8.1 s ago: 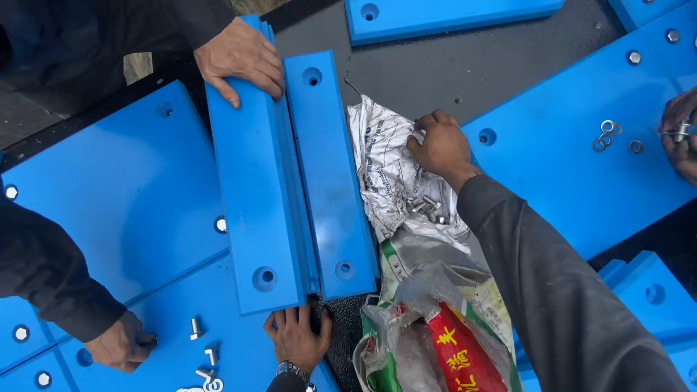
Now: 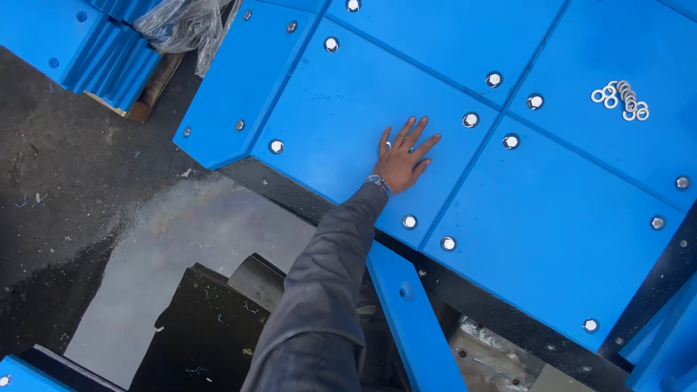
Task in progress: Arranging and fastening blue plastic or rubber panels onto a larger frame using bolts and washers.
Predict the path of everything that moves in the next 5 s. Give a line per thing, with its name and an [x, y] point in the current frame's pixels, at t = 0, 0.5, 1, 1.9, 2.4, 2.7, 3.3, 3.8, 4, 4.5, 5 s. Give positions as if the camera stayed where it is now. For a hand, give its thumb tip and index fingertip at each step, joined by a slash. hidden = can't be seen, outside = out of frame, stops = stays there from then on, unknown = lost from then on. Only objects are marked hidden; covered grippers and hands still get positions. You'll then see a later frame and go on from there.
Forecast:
long blue edge panel with mitred end: hidden hidden [369, 283] [304, 184] [309, 160] [326, 166] [352, 179] [358, 183] [359, 180] [344, 160] [347, 166]
flat steel washer: hidden [361, 121] [361, 121] [361, 121] [361, 121] [361, 121] [361, 121] [361, 121] [361, 121] [361, 121] [355, 106]
left hand: [425, 160]/[435, 136] [349, 315]/[347, 311] [381, 380]/[380, 369] [303, 197]/[294, 179] [315, 179]/[307, 160] [326, 177]/[318, 163] [322, 181]/[314, 164] [323, 186]/[314, 168] [324, 184]/[316, 165] [327, 174]/[318, 158] [329, 172]/[321, 156]

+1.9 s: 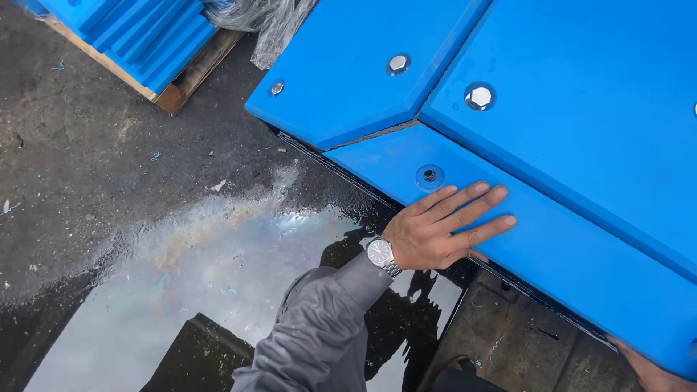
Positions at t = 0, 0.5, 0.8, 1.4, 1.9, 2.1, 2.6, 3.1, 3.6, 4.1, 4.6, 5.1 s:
long blue edge panel with mitred end: [517, 237] [530, 197] [559, 213] [585, 248] [589, 260] [597, 254] [569, 214] [605, 222] [609, 219] [604, 228] [598, 216] [605, 217]
flat steel washer: outside outside outside outside outside outside outside outside [475, 147] [475, 147] [475, 147] hidden
steel hex bolt: outside outside outside outside outside outside outside outside outside outside [497, 148] [489, 142]
left hand: [487, 262]/[515, 223] [520, 234]/[542, 194] [537, 236]/[559, 204] [489, 243]/[494, 212] [485, 252]/[489, 218] [490, 249]/[496, 214] [520, 233]/[526, 200] [536, 229]/[547, 195] [528, 222]/[532, 203] [530, 228]/[545, 197] [528, 220]/[533, 198] [515, 213]/[521, 197]

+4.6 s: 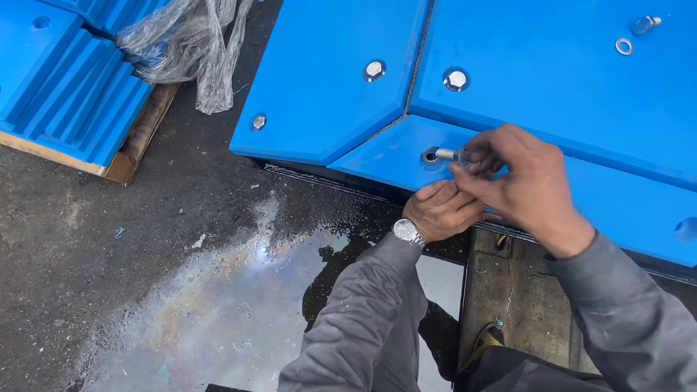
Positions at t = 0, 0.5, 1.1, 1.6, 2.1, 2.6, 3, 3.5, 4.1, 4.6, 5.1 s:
long blue edge panel with mitred end: [550, 194] [554, 193] [552, 186] [571, 179] [569, 178] [574, 174] [570, 175] [576, 182] [568, 179] [563, 167] [567, 169]
steel hex bolt: [453, 156] [444, 152] [433, 148] hidden hidden hidden hidden hidden hidden hidden hidden
left hand: [492, 212]/[491, 191] [478, 208]/[479, 193] [482, 205]/[482, 182] [486, 194]/[487, 172] [491, 196]/[486, 158] [503, 191]/[495, 146] [493, 192]/[493, 166] [496, 198]/[491, 161] [512, 202]/[524, 171] [500, 197]/[507, 171] [495, 196]/[499, 173]
right hand: [461, 168]/[476, 148] [439, 179]/[445, 161] [438, 170]/[445, 150] [430, 158]/[456, 143] [429, 156]/[457, 142] [431, 156]/[456, 141] [438, 148]/[463, 137] [436, 157]/[466, 143] [439, 160]/[468, 147] [447, 155]/[481, 144] [457, 153]/[485, 138]

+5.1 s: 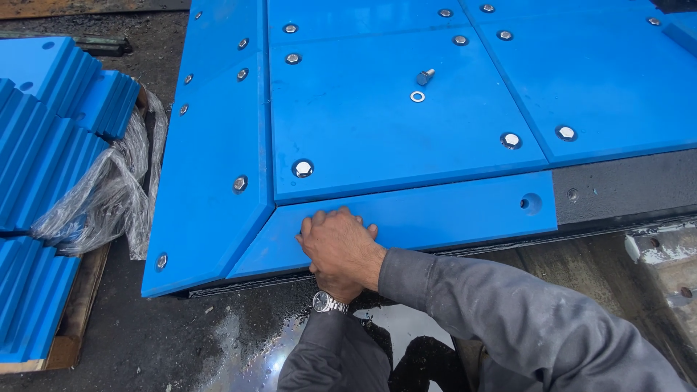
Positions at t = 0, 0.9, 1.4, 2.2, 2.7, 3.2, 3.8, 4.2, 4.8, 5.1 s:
long blue edge panel with mitred end: [405, 220] [407, 234] [405, 234] [411, 238] [398, 242] [408, 241] [412, 240] [406, 241] stops
flat steel washer: [417, 97] [451, 159] [479, 178] [538, 217] [535, 220] [533, 223] hidden hidden hidden hidden
steel hex bolt: [425, 77] [425, 77] [425, 77] [425, 77] [427, 106] [539, 225] [536, 226] [528, 224] [529, 216] [525, 217]
left hand: [374, 261]/[364, 243] [393, 266]/[378, 243] [395, 265]/[379, 242] [397, 272]/[378, 249] [396, 272]/[381, 249] [398, 275]/[380, 251] stops
right hand: [307, 246]/[321, 227] [454, 171]/[446, 154] [485, 186]/[478, 175] [554, 231]/[544, 219] [423, 113]/[429, 101] [547, 226]/[546, 214] [542, 228]/[544, 221] [535, 231]/[541, 224] [537, 229]/[547, 220] [533, 225]/[537, 213]

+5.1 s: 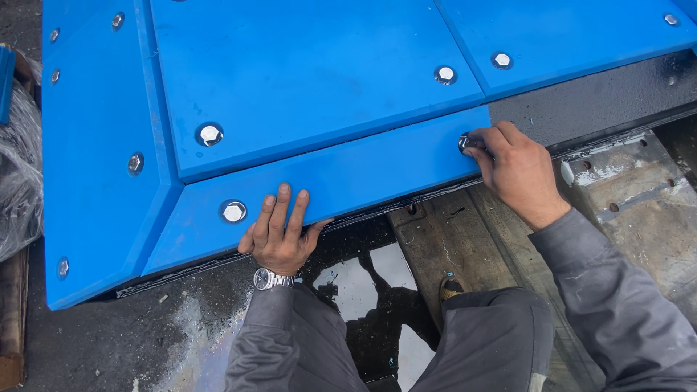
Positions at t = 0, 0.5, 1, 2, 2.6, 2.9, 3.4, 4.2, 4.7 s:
steel hex bolt: [466, 143] [466, 144] [466, 145] [451, 153] [455, 154] [456, 155] [456, 153] [456, 150] [455, 156]
left hand: [329, 217]/[305, 197] [331, 216]/[307, 195] [330, 215]/[306, 193] [356, 214]/[344, 153] stops
right hand: [469, 152]/[474, 138] [458, 146]/[482, 153] [465, 151]/[486, 149] [451, 163]/[461, 146] [472, 166]/[444, 147] [466, 172]/[459, 144] [447, 158]/[469, 157] [453, 155]/[477, 159] [456, 162]/[477, 157]

